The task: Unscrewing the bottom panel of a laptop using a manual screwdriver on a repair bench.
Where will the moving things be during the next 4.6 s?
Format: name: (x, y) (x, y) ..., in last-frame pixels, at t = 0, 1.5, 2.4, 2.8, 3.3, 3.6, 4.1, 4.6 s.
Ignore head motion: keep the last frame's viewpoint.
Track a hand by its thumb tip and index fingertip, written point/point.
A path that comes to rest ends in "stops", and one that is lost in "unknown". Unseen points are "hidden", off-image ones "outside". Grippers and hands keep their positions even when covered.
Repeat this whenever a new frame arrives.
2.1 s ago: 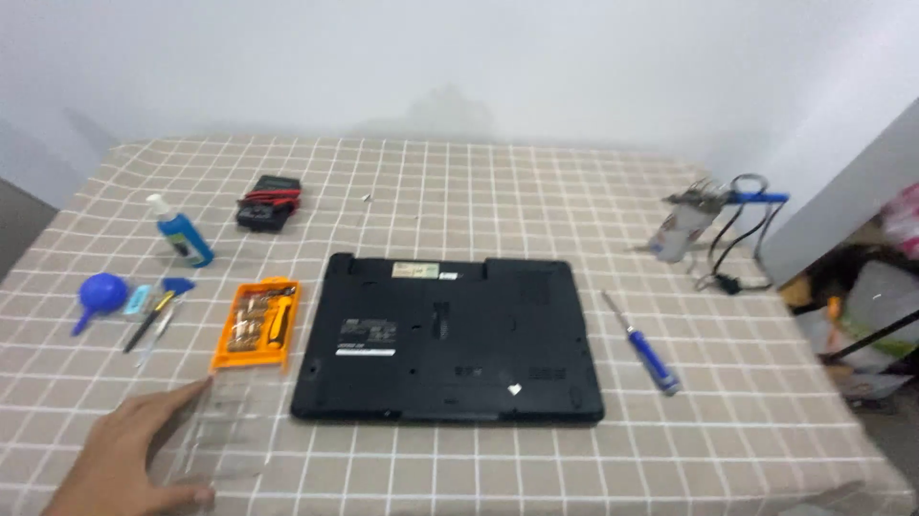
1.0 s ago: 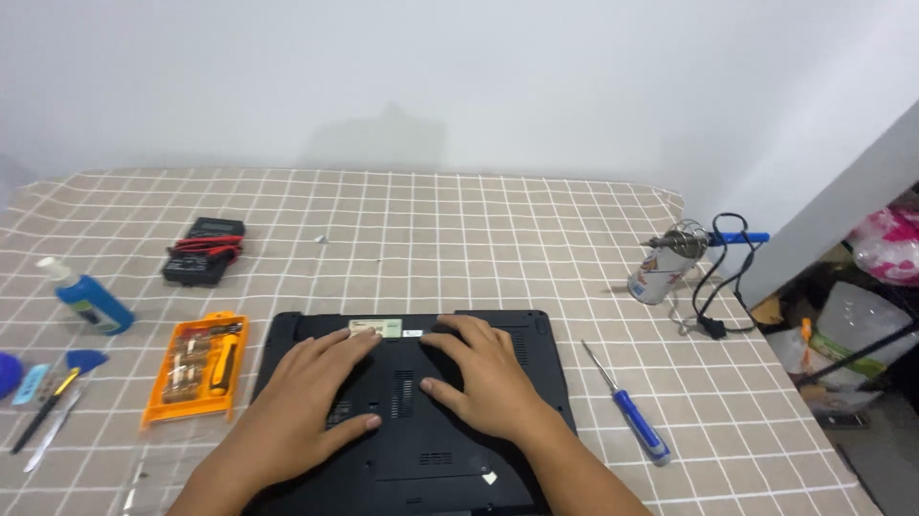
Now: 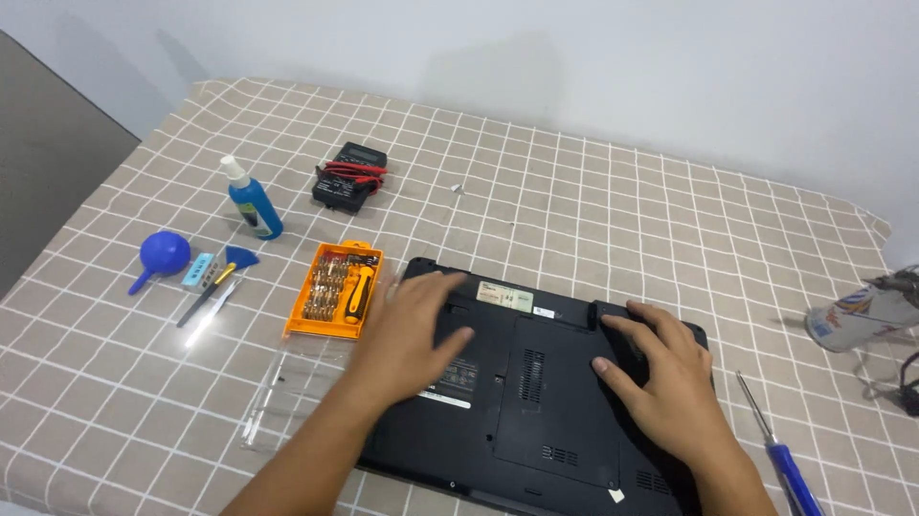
blue-handled screwdriver: (780, 457) (780, 457) (805, 428) (801, 460) (842, 468) outside (718, 491) (714, 490)
left hand: (476, 334)/(471, 279) (471, 340)/(470, 300) stops
right hand: (601, 363)/(605, 322) (668, 336)/(675, 318) (870, 396)/(869, 388) (849, 445)/(858, 439) (837, 503)/(845, 432) outside (720, 493)/(808, 474) (709, 493)/(785, 468)

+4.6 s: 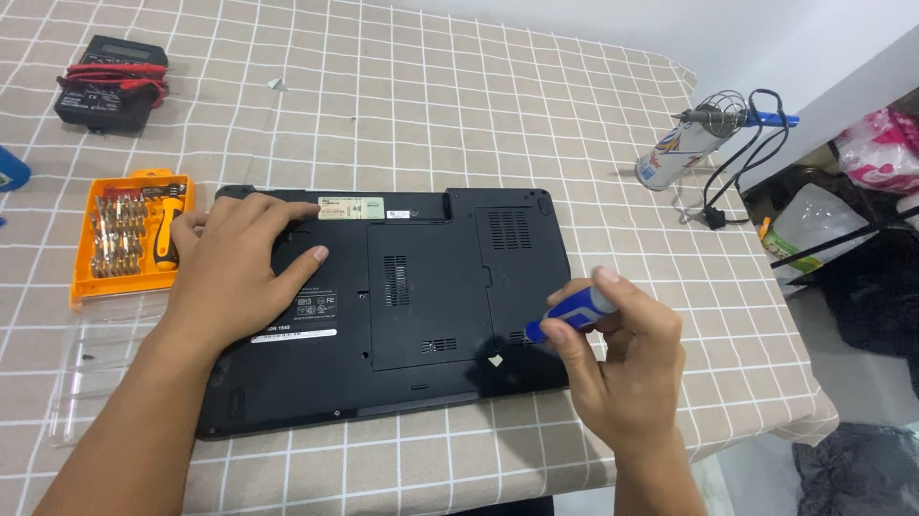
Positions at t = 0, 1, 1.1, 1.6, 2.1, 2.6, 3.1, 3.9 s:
blue-handled screwdriver: (553, 322) (543, 326) (537, 334) (533, 323) (537, 331) (541, 321) (552, 326) (554, 332)
right hand: (551, 327)/(603, 283) (552, 330)/(585, 304) (559, 327)/(580, 312) (581, 313)/(561, 285) (555, 334)/(565, 299) (591, 311)/(581, 280) (594, 316)/(585, 294) (601, 329)/(614, 301)

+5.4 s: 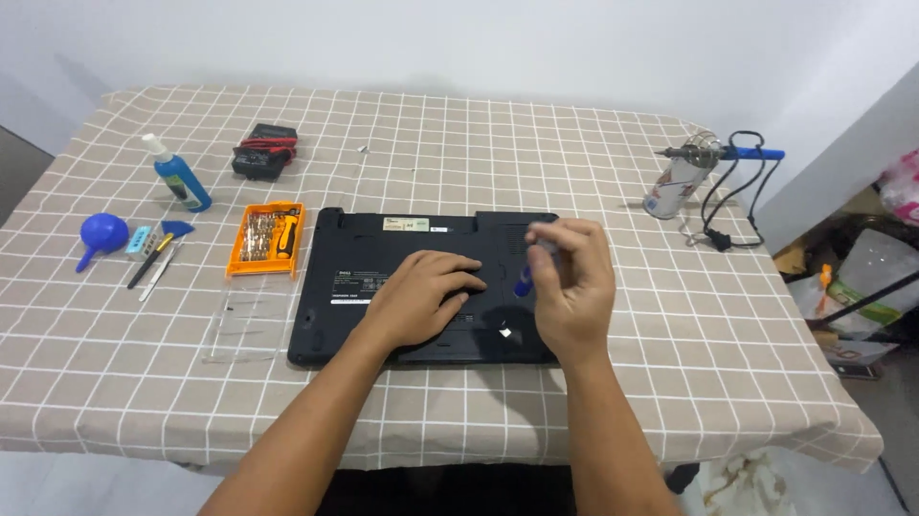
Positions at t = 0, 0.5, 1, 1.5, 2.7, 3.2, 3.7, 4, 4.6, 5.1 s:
blue-handled screwdriver: (524, 282) (537, 280) (526, 270) (535, 267) (564, 279) (517, 273) (467, 267) (257, 278) (275, 271) (233, 264)
left hand: (467, 297)/(481, 287) (476, 308)/(485, 291) (491, 328)/(498, 313) (496, 324)/(490, 318) (220, 304)/(224, 292) (224, 304)/(228, 294) (207, 296)/(222, 276) (206, 299)/(218, 279) (210, 300)/(221, 284) (212, 304)/(222, 286)
right hand: (545, 247)/(536, 233) (576, 251)/(549, 231) (559, 241)/(544, 222) (586, 237)/(580, 220) (609, 267)/(610, 243) unknown

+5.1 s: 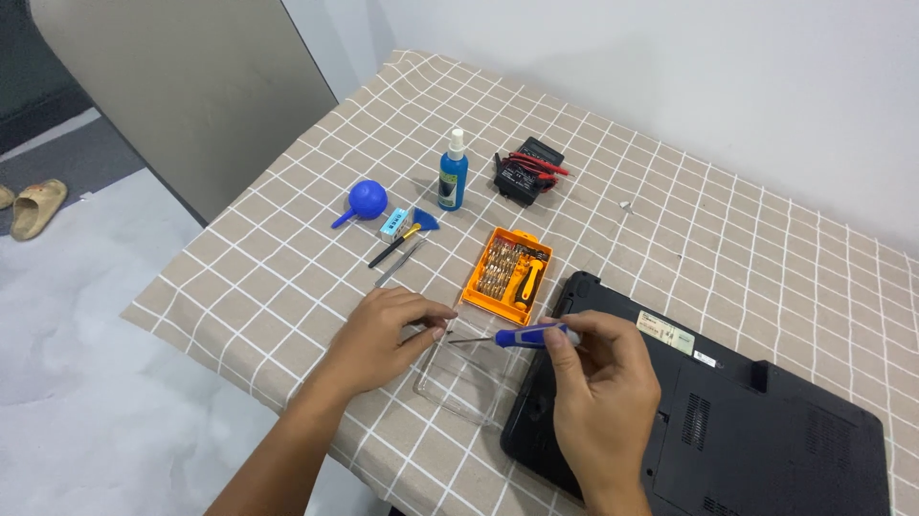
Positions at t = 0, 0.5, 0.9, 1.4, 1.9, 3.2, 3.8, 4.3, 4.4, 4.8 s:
blue-handled screwdriver: (514, 338) (496, 332) (499, 338) (529, 351) (559, 362) (574, 379) (544, 350) (531, 347) (538, 350) (551, 360)
left hand: (440, 334)/(454, 316) (440, 336)/(453, 316) (439, 336)/(453, 315) (439, 336)/(452, 315) (441, 335)/(453, 316) (439, 335)/(451, 327) (435, 350)/(450, 333) (430, 345)/(447, 328) (437, 344)/(451, 330) (448, 353)/(456, 342)
right hand: (554, 332)/(568, 322) (528, 338)/(542, 329) (520, 345)/(536, 333) (547, 356)/(565, 346) (567, 361)/(583, 350) (584, 372)/(601, 364) (566, 357)/(583, 349) (557, 354)/(572, 343) (564, 357)/(581, 349) (579, 368)/(595, 361)

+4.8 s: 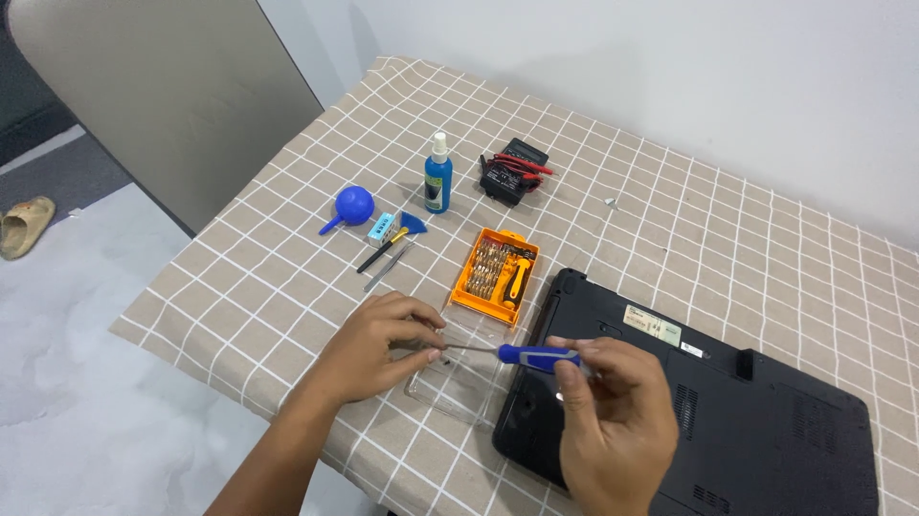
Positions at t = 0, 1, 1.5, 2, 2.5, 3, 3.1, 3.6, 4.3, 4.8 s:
blue-handled screwdriver: (517, 354) outside outside outside outside outside outside outside outside outside
left hand: (439, 355)/(447, 344) (440, 348)/(447, 334) (503, 339)/(510, 326) (690, 449)/(701, 391) (693, 395)/(707, 364) (687, 380)/(710, 350) (691, 383)/(707, 350) (731, 469)/(724, 378) (783, 349)/(781, 346) (767, 346)/(767, 345)
right hand: (565, 364)/(581, 357) outside outside outside (916, 406)/(856, 413) outside/(894, 429) outside/(893, 434) outside outside outside

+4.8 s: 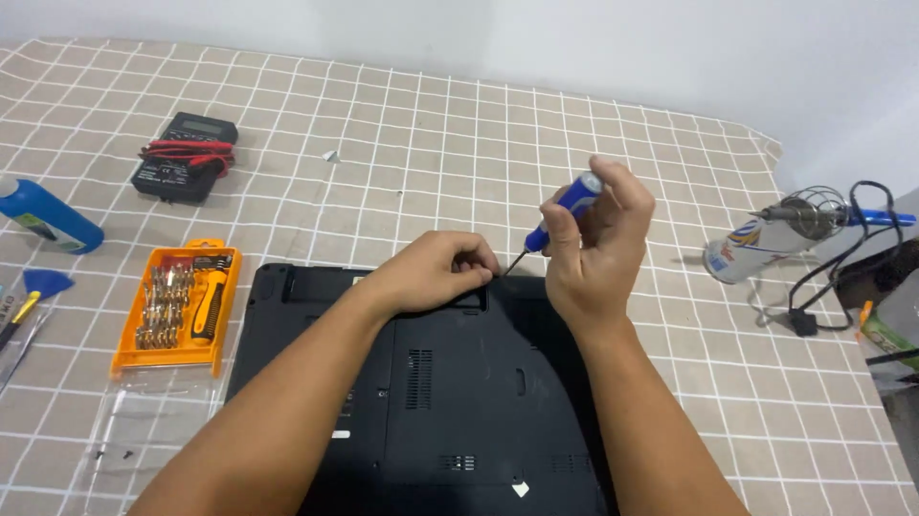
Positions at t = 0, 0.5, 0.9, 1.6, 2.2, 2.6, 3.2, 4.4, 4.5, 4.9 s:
right hand: (555, 201)/(601, 156) (542, 210)/(585, 164) (540, 200)/(535, 160) (548, 208)/(560, 180) (562, 200)/(555, 159) (558, 196)/(545, 160) (540, 200)/(556, 158) (566, 196)/(551, 156) (566, 195)/(542, 166) (545, 205)/(538, 172)

